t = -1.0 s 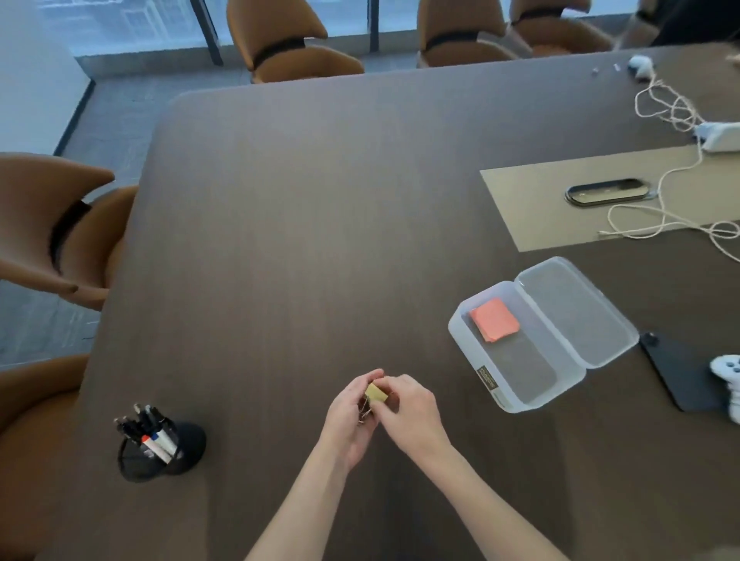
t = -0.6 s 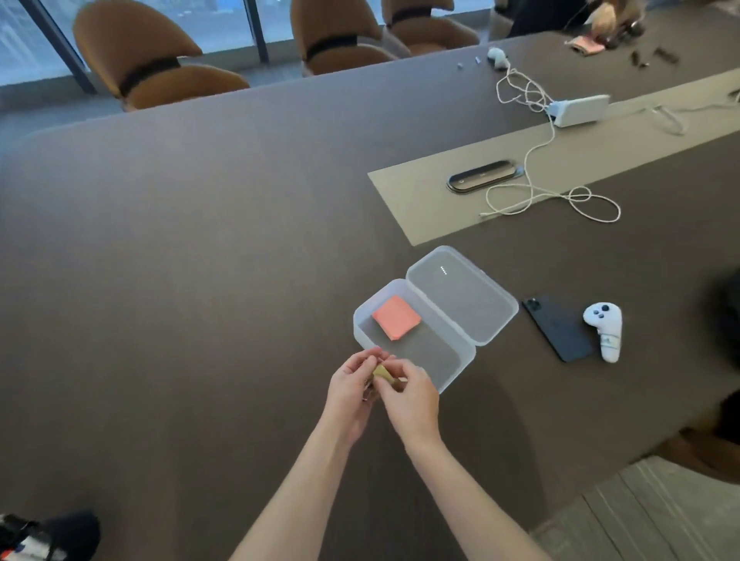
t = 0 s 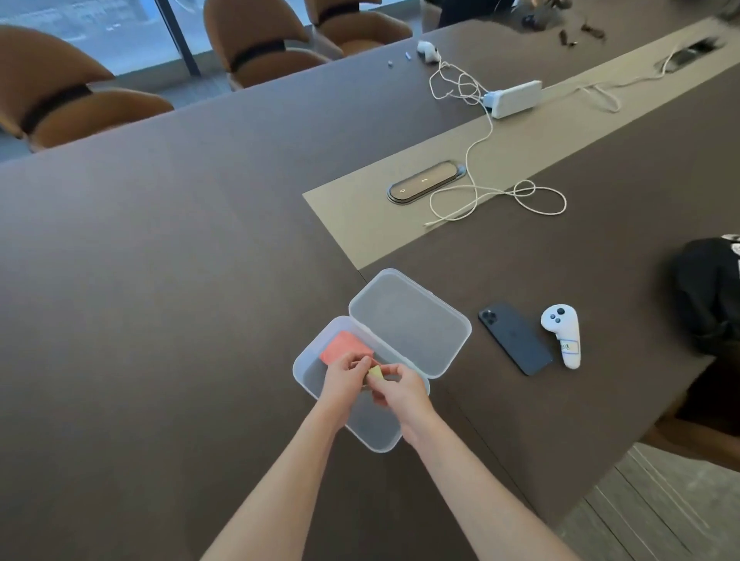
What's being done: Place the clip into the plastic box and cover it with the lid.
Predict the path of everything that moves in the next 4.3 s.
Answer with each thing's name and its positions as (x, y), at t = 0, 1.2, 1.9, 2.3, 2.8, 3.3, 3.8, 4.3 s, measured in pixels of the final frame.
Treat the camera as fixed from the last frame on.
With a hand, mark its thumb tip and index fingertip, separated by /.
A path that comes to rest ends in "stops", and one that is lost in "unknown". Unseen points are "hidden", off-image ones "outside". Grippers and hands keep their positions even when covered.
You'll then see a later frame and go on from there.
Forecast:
bunch of yellow and pink binder clips: (373, 375) hidden (379, 391) (379, 391) (379, 391) (379, 391) (382, 391) (304, 422)
clear plastic box with hinged lid: (363, 379) (363, 379) (363, 379) (367, 376) (363, 378) (361, 382) (365, 382) (281, 433)
left hand: (367, 364)/(376, 360) (369, 369)/(370, 380) (342, 342)/(354, 341) (324, 312)/(334, 319) (293, 292)/(325, 315) (340, 330)/(325, 316) (336, 360)/(319, 332) (229, 456)/(227, 445)
right hand: (369, 377)/(375, 377) (391, 389)/(389, 387) (437, 350)/(465, 356) (449, 356)/(449, 341) (440, 380)/(427, 374) (410, 404)/(414, 395) (408, 425)/(408, 398) (353, 436)/(330, 405)

